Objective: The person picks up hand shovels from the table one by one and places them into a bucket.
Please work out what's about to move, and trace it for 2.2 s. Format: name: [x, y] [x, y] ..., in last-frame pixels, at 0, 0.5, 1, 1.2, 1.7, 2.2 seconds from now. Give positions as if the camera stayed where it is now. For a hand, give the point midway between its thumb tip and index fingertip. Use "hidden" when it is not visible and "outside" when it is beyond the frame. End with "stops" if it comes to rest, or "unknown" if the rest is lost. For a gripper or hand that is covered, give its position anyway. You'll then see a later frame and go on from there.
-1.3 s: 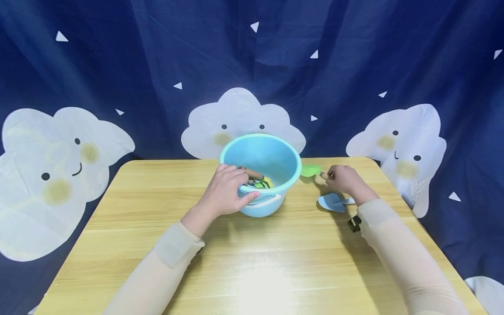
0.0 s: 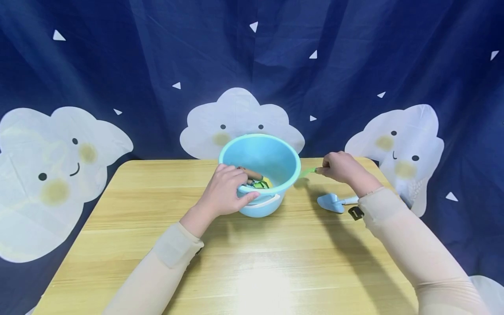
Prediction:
green hand shovel with wooden handle: [314, 171] [312, 173] [312, 177] [313, 177] [316, 175] [324, 165]
right hand: [323, 173] [321, 175] [321, 178] [321, 178] [325, 174] [335, 161]

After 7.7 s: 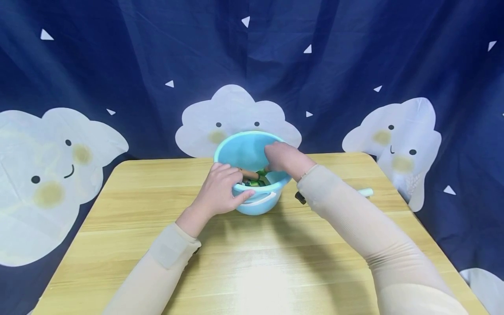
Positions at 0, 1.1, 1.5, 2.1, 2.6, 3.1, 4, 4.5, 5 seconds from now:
right hand: [265, 165] [266, 164] [266, 164] [266, 164] [270, 162] [288, 150] [315, 152] [323, 158] [332, 169]

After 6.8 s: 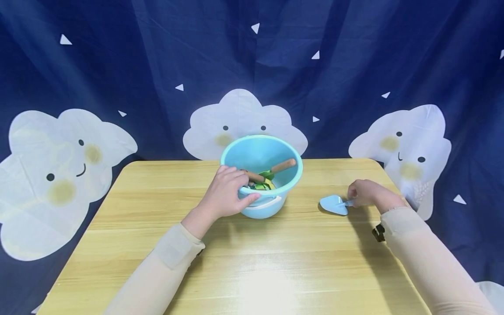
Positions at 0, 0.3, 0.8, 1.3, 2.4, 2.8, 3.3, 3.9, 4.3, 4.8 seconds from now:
light blue hand shovel: [344, 205] [345, 204] [344, 205] [343, 205] [343, 202] [343, 202] [342, 200] [338, 195] [336, 190] [334, 188]
right hand: [352, 204] [354, 206] [355, 207] [356, 207] [357, 204] [359, 202] [361, 196] [355, 183] [348, 178] [341, 178]

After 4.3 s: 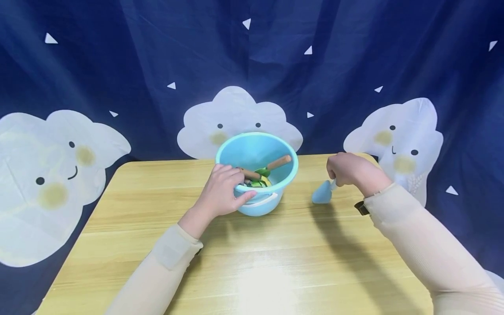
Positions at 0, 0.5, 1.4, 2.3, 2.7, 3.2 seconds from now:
light blue hand shovel: [329, 188] [325, 186] [318, 186] [318, 179] [320, 172] [325, 160]
right hand: [343, 173] [336, 174] [323, 178] [324, 170] [327, 163] [333, 150]

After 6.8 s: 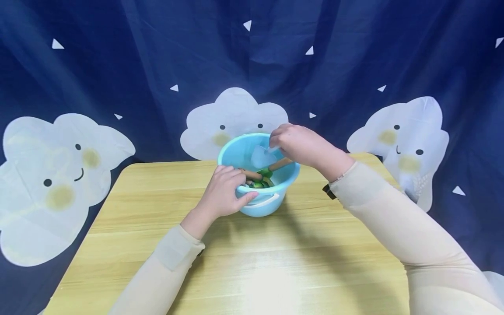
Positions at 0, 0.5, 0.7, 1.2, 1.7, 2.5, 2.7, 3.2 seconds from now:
light blue hand shovel: [269, 153] [265, 157] [263, 159] [260, 163] [254, 166] [256, 169] stops
right hand: [274, 150] [268, 162] [267, 164] [265, 167] [263, 167] [262, 170] stops

